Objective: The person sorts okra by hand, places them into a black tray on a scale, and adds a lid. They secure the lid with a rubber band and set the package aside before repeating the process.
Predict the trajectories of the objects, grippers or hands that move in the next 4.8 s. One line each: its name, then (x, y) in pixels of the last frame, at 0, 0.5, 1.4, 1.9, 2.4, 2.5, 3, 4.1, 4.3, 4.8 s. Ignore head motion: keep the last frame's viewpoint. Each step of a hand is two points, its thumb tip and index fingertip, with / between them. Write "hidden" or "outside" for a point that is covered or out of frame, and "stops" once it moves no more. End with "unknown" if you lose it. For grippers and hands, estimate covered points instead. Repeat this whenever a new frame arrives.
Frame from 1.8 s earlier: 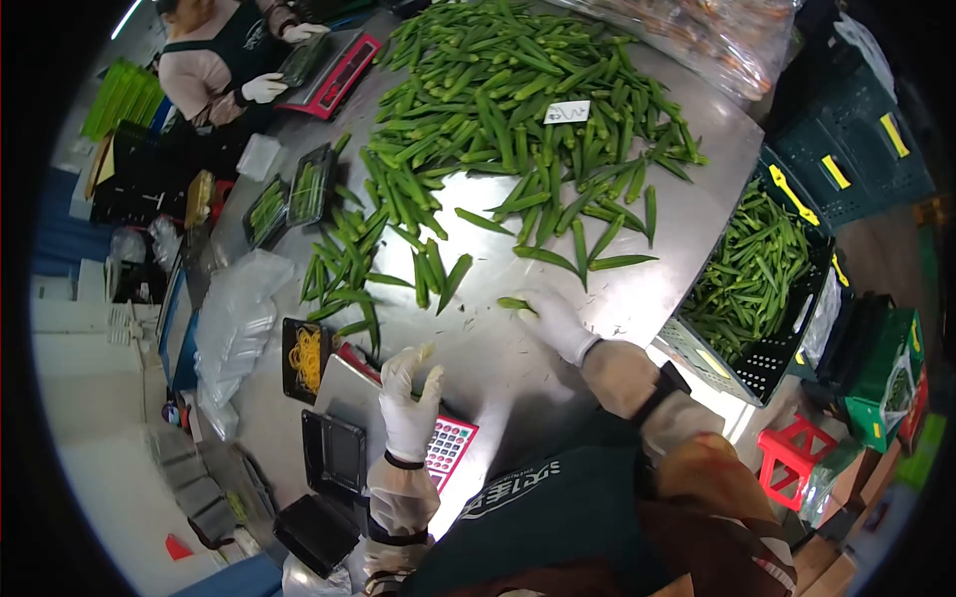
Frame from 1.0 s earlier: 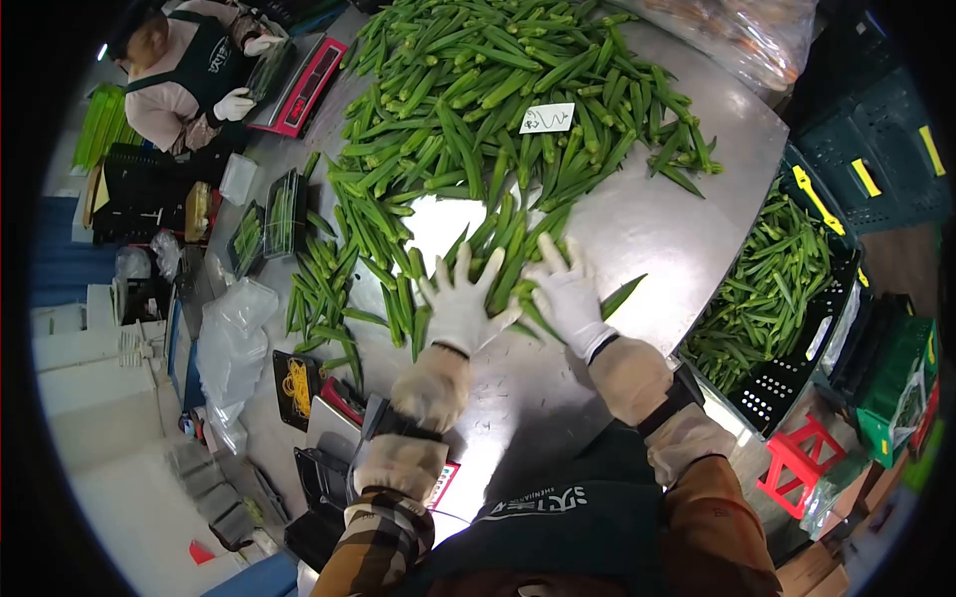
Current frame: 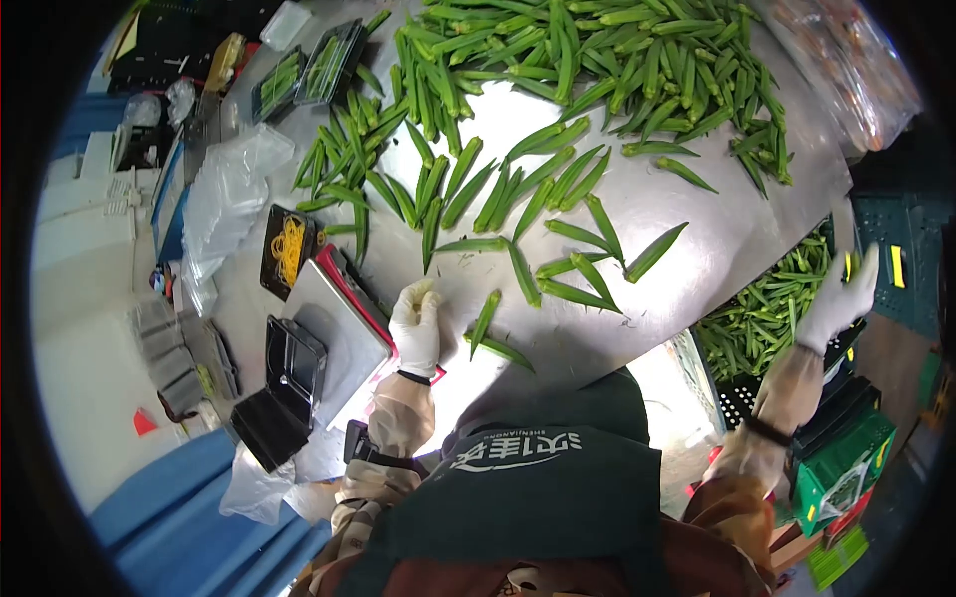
white paper label: (731, 179) (771, 279) stops
bunch of okra pods: (575, 278) (570, 268) (645, 263) (810, 288) (809, 308) (814, 322) (711, 184) (704, 210) (671, 156) (603, 208)
bunch of okra pods: (484, 321) (473, 334) (513, 272) (605, 280) (574, 242) (589, 247) (577, 172) (597, 186) (553, 115) (559, 110)
left hand: (436, 298)/(433, 285) (468, 343)/(471, 323) (519, 287)/(508, 270) (604, 305)/(608, 279) (563, 245)/(563, 231) (607, 275)/(601, 244) (571, 182)/(563, 164) (587, 199)/(581, 179) (554, 146)/(542, 121) (553, 126)/(545, 95)
right hand: (843, 247)/(863, 237) (581, 277)/(586, 244) (652, 265)/(659, 250) (809, 296)/(806, 265) (797, 342)/(800, 287) (798, 356)/(800, 297) (705, 211)/(712, 174) (704, 200)/(707, 181) (675, 171)/(681, 148) (620, 221)/(631, 199)

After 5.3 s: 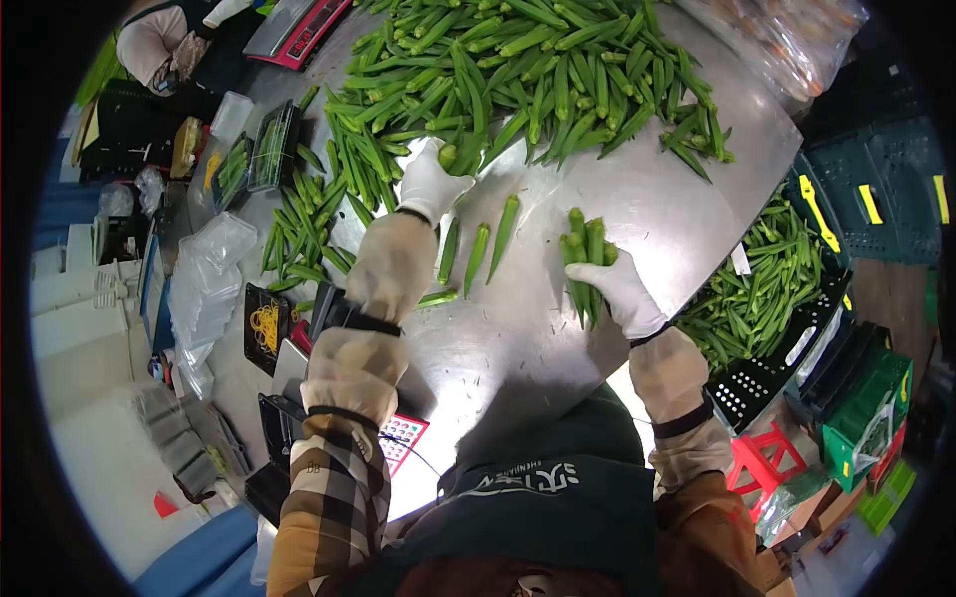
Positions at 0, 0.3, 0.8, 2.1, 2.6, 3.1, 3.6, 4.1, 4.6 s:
bunch of okra pods: (586, 261) (576, 261) (557, 300) (305, 446) stops
bunch of okra pods: (460, 154) (514, 255) (488, 309) (284, 435) stops
left hand: (474, 182)/(450, 151) (529, 259)/(539, 242) (389, 297)/(478, 282) (227, 492)/(238, 467) (282, 515)/(279, 513) (278, 511)/(281, 510) (251, 497)/(239, 498) (187, 364)/(179, 362) (197, 349)/(188, 357)
right hand: (569, 267)/(569, 248) (571, 257)/(559, 240) (582, 298)/(536, 283) (341, 411)/(342, 399) (447, 394)/(441, 393) (427, 399)/(425, 397) (390, 374)/(393, 370) (403, 370)/(406, 371) unknown

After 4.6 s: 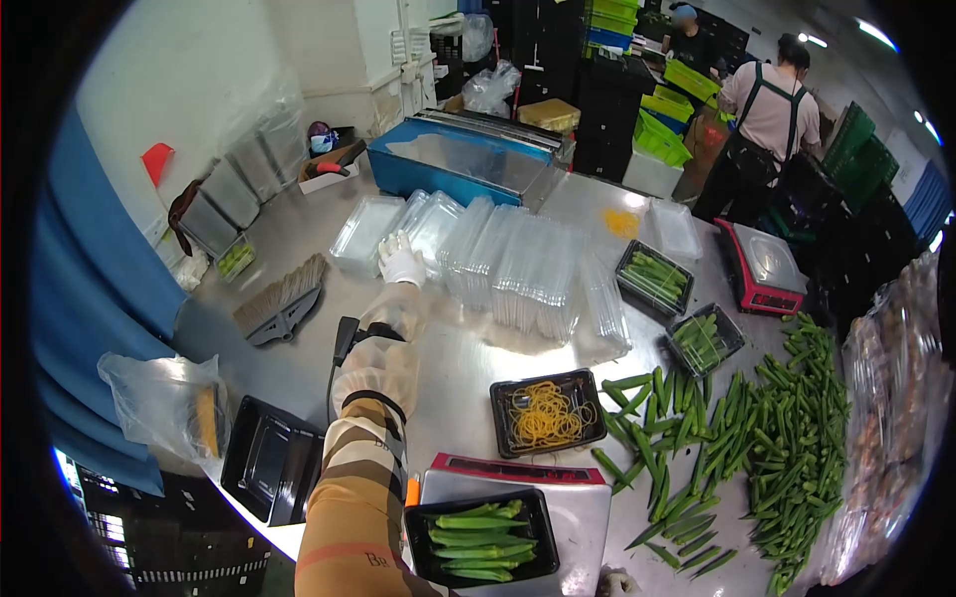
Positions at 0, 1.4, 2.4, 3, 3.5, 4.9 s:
clear plastic lid: hidden (377, 354) (341, 347) (481, 585) (457, 580) (480, 545)
small stack of clear lids: (414, 228) (376, 358) (365, 361) (346, 356) stops
left hand: (420, 252)/(399, 233) (388, 385)/(386, 380) (354, 357)/(352, 351) (442, 547)/(453, 540) (382, 578)/(361, 520) (412, 537)/(398, 504)

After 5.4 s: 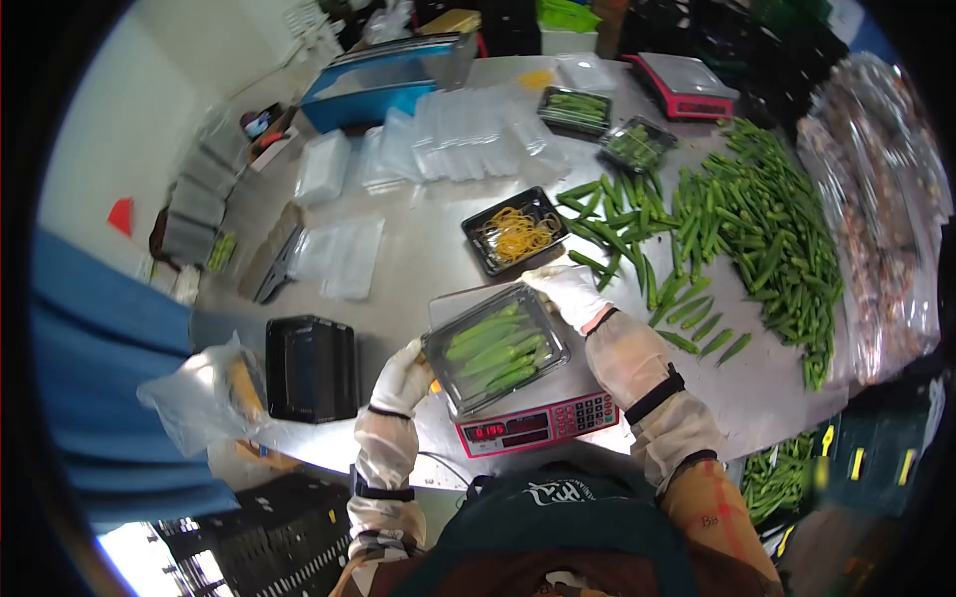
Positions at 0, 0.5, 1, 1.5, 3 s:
bunch of okra pods: (500, 366) (507, 388) (509, 385) (507, 386) (548, 443)
bunch of okra pods: (485, 334) (492, 357) (492, 357) (493, 359) (507, 438)
black plastic tray: (494, 351) (498, 374) (499, 373) (500, 374) (526, 442)
clear plastic lid: (494, 346) (502, 370) (505, 371) (507, 374) (535, 446)
left hand: (416, 344)/(430, 335) (420, 361)/(434, 359) (452, 439)/(456, 435) (448, 422)/(454, 411) (487, 399)/(507, 392)
right hand: (524, 277)/(521, 283) (533, 299)/(536, 306) (575, 378)/(569, 378) (573, 370)/(564, 367) (584, 398)/(575, 388)

